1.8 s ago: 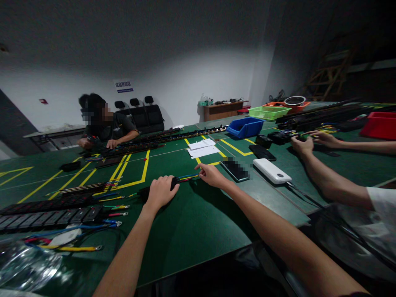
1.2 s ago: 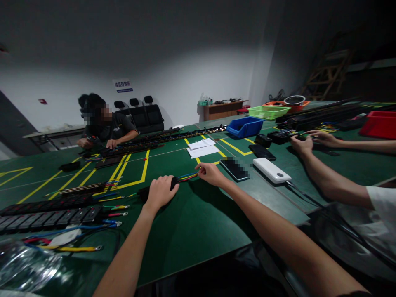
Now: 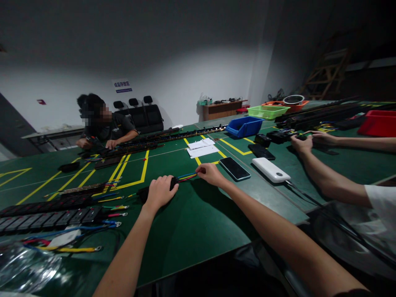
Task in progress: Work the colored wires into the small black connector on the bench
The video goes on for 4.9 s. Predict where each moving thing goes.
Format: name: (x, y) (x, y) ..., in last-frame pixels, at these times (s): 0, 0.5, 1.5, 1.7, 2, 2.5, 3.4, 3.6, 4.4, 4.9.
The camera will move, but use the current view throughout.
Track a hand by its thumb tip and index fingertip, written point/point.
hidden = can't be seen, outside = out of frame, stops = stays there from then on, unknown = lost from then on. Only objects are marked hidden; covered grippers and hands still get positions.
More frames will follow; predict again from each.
right hand: (200, 174)/(196, 173) (196, 173)/(196, 170) (195, 175)/(196, 173) (195, 173)/(196, 173) (200, 166)/(198, 164) (201, 173)/(197, 170) stops

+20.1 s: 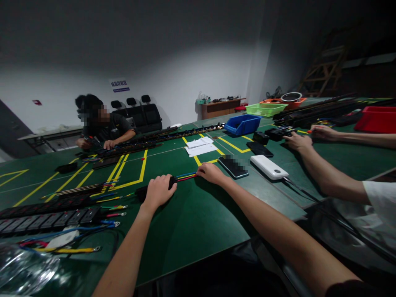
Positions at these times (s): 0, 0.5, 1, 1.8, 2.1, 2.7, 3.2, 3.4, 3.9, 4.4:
right hand: (197, 173)/(199, 174) (197, 173)/(199, 175) (197, 173)/(199, 175) (197, 170)/(197, 172) (199, 170)/(195, 168) (199, 168)/(194, 166) (200, 172)/(195, 172) (199, 172)/(196, 173) stops

